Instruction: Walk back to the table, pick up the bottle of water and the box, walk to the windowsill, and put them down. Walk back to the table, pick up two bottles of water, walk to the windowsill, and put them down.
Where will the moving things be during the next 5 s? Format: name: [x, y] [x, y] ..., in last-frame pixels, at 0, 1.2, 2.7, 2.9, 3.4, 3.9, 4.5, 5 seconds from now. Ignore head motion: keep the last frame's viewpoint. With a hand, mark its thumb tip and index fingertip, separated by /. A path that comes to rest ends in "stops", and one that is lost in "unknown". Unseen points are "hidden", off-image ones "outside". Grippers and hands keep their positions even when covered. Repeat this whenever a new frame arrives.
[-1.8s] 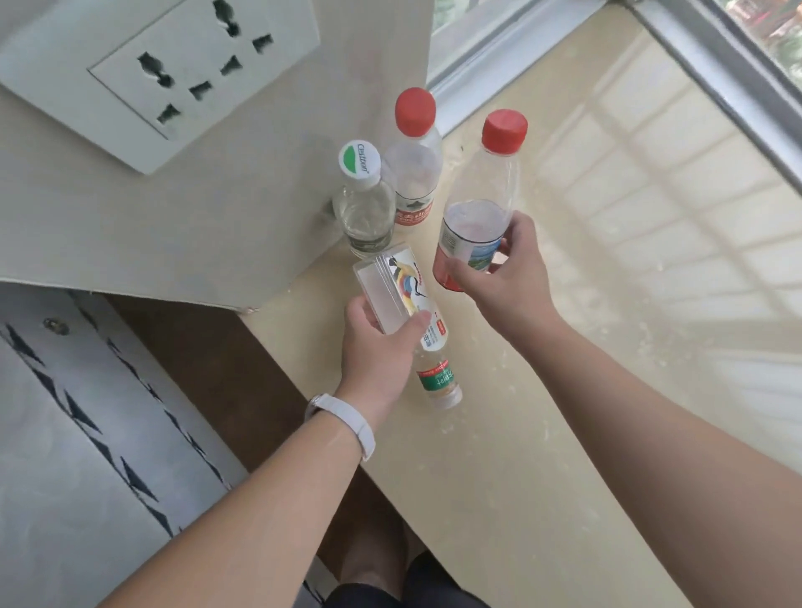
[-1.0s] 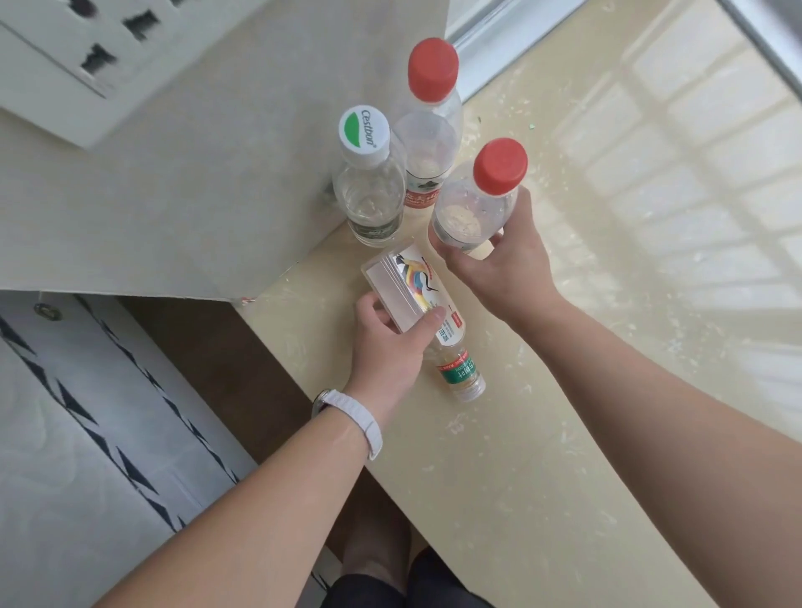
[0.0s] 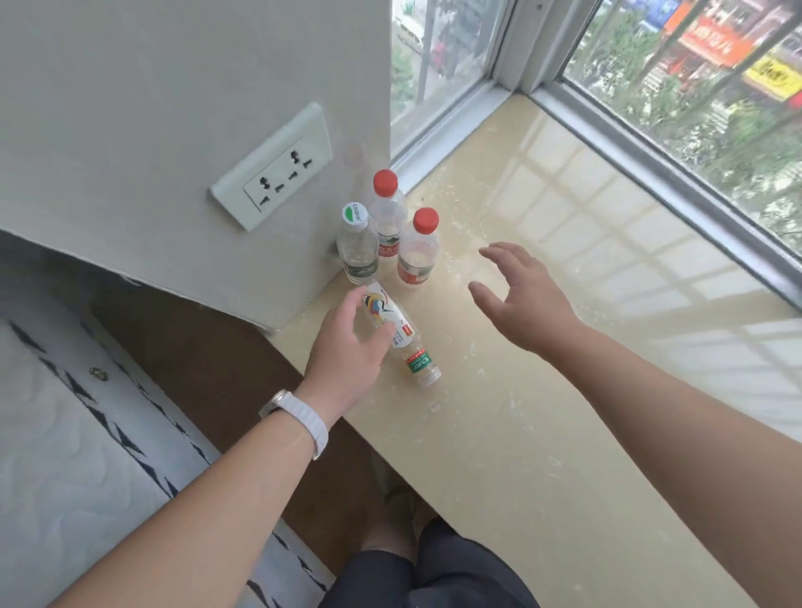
left hand: [388, 322]/[366, 285] outside unknown
right hand: [474, 283]/[482, 249] outside unknown

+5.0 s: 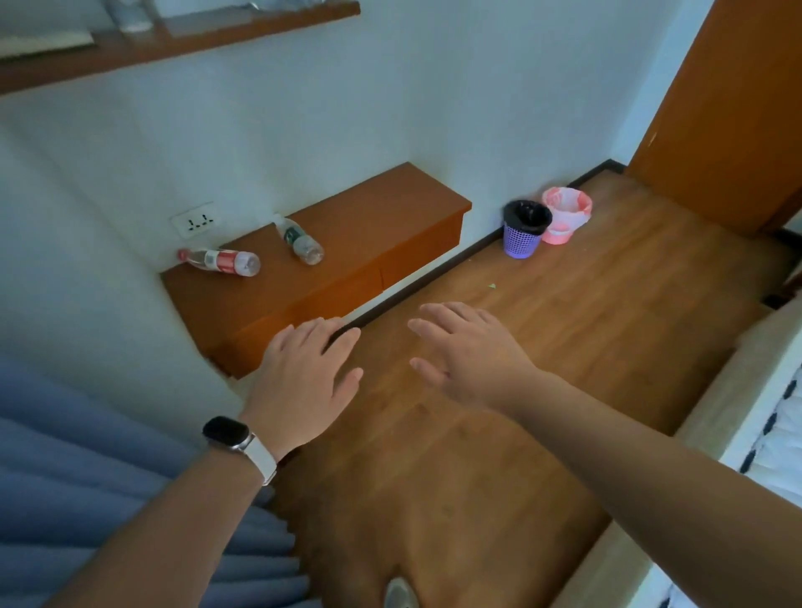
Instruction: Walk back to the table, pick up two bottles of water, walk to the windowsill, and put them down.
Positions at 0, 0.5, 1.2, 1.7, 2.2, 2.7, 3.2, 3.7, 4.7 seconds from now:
green-label water bottle with white cap: [298, 241] [298, 241] [298, 241] [298, 241] [298, 241] [298, 241] [298, 239] [301, 252] [273, 235]
left hand: [362, 369]/[353, 337] [265, 342]/[254, 308] [311, 255]/[297, 233] [295, 229]/[277, 207] [261, 229]/[250, 212] [235, 230]/[223, 219] [227, 244]/[219, 250] [228, 246]/[218, 267] [215, 247]/[215, 257]
right hand: [407, 357]/[405, 317] [327, 294]/[329, 262] [359, 224]/[352, 207] [341, 180]/[328, 170] [304, 192]/[297, 184] [272, 203]/[266, 194] [290, 223]/[293, 219] [287, 238]/[300, 235] [260, 227]/[263, 217]

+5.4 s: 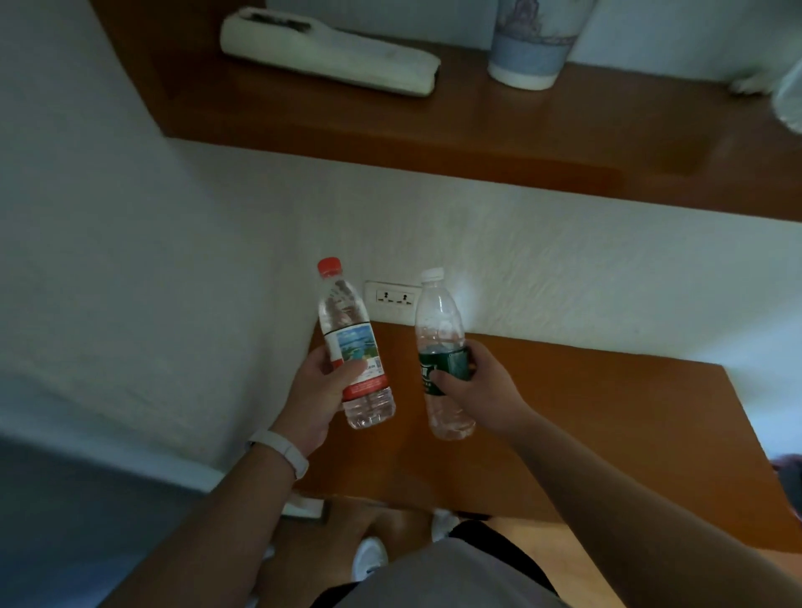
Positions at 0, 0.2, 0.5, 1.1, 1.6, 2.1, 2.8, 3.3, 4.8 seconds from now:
red-capped water bottle: [353, 346] [347, 343] [353, 342] [313, 418] outside hidden hidden hidden hidden
green-label water bottle with white cap: [444, 357] [440, 346] [454, 329] [417, 354] [286, 544] outside hidden hidden hidden
left hand: [363, 365]/[360, 351] [364, 361]/[349, 343] [388, 357]/[364, 341] [385, 426]/[336, 420] outside unknown
right hand: [432, 373]/[446, 345] [429, 364]/[442, 335] [456, 347]/[462, 318] [449, 382]/[432, 344] outside/[298, 570] unknown

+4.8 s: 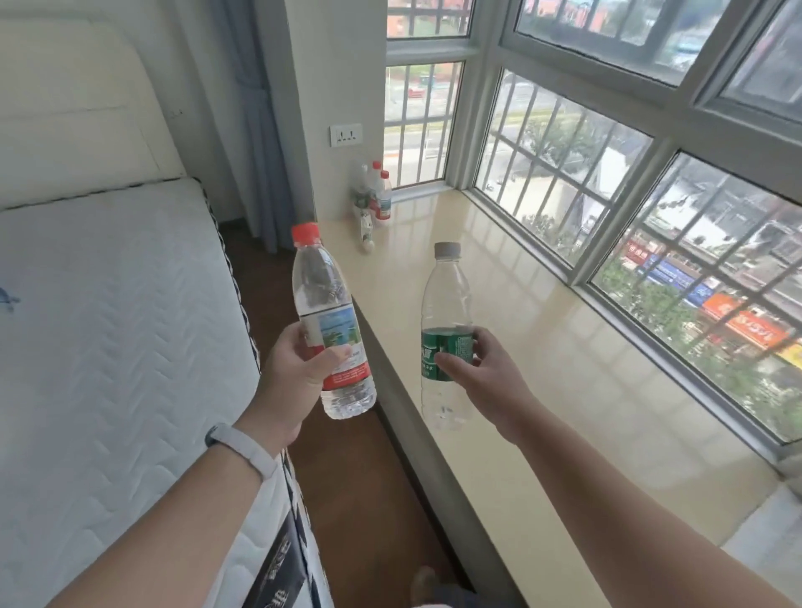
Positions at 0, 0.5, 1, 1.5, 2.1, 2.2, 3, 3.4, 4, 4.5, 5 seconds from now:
red-capped water bottle: [331, 326] [332, 237] [327, 187] [280, 160] [272, 136] [279, 137] [323, 145] [326, 174] [327, 194] [325, 199] [324, 201]
green-label water bottle with white cap: [446, 338] [416, 248] [399, 205] [344, 168] [332, 149] [335, 150] [357, 158] [352, 182] [346, 194] stops
left hand: [348, 346]/[336, 326] [342, 259]/[326, 251] [336, 211]/[322, 201] [293, 185]/[283, 176] [285, 162]/[278, 153] [290, 163]/[284, 154] [330, 169]/[322, 162] [336, 200]/[322, 189] [337, 213]/[321, 206] [336, 216]/[317, 209] [333, 219]/[321, 212]
right hand: [438, 356]/[447, 334] [411, 260]/[415, 250] [394, 215]/[397, 208] [342, 178]/[348, 171] [328, 159]/[336, 154] [332, 160]/[339, 155] [351, 171]/[360, 164] [346, 197]/[356, 189] [340, 204]/[350, 195] [340, 209]/[348, 200] [334, 206]/[348, 198]

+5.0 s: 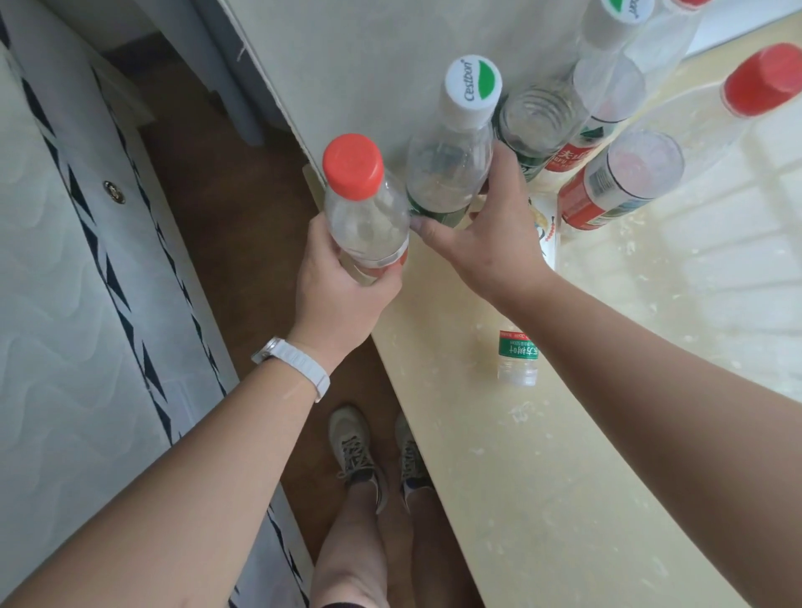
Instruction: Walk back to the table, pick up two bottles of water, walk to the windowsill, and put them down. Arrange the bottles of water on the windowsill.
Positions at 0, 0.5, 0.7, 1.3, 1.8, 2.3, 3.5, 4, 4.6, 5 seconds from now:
red-capped water bottle: [652, 157] [652, 157] [652, 157] [652, 157] [652, 157] [652, 157] [652, 157] [652, 157] [652, 157] [671, 156]
square clear bottle with white cap: [519, 338] [519, 338] [519, 338] [519, 338] [519, 338] [519, 338] [544, 308] [560, 273] [551, 219] [560, 194]
red-capped water bottle: [367, 213] [355, 190] [356, 185] stops
green-label water bottle with white cap: [450, 150] [441, 145] [445, 152] [438, 139] [443, 141] stops
left hand: [402, 257]/[356, 215] [409, 224]/[337, 214] [412, 224]/[338, 206] [405, 224]/[347, 203] [409, 223]/[349, 205] [448, 331]/[430, 309] [502, 323]/[541, 277] [564, 331]/[504, 254] [545, 269]/[524, 192] [568, 235]/[535, 175]
right hand: [408, 216]/[466, 147] [432, 218]/[458, 150] [409, 217]/[455, 145] [417, 208]/[452, 136] [400, 198]/[450, 133] [534, 277]/[554, 238] [608, 359]/[634, 329] [578, 307]/[586, 268] [643, 254]/[654, 220] [616, 210]/[674, 148]

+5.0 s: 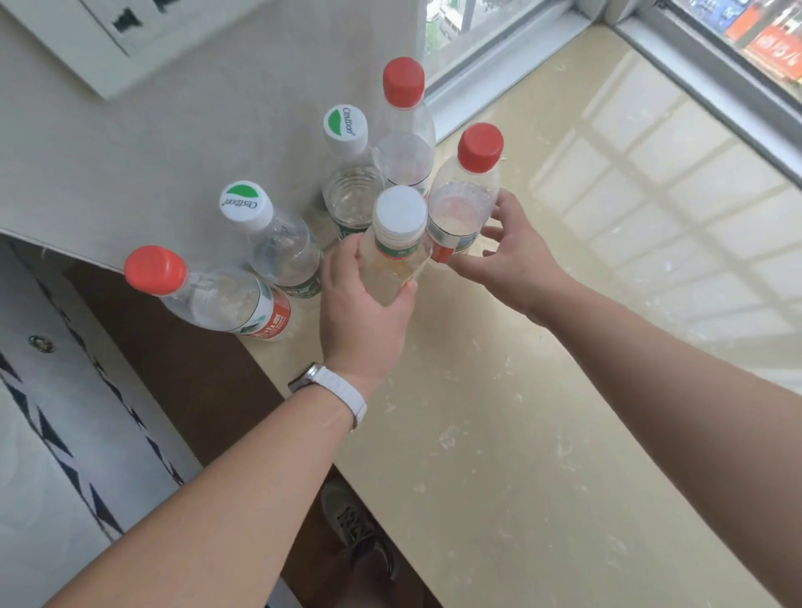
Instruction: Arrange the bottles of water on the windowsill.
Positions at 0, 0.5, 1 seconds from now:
red-capped water bottle: [462, 201] [455, 202] [446, 205]
left hand: [414, 280]/[371, 241] [405, 284]/[353, 236] [399, 303]/[351, 249]
right hand: [441, 251]/[471, 190] [428, 247]/[455, 203] [433, 263]/[459, 204]

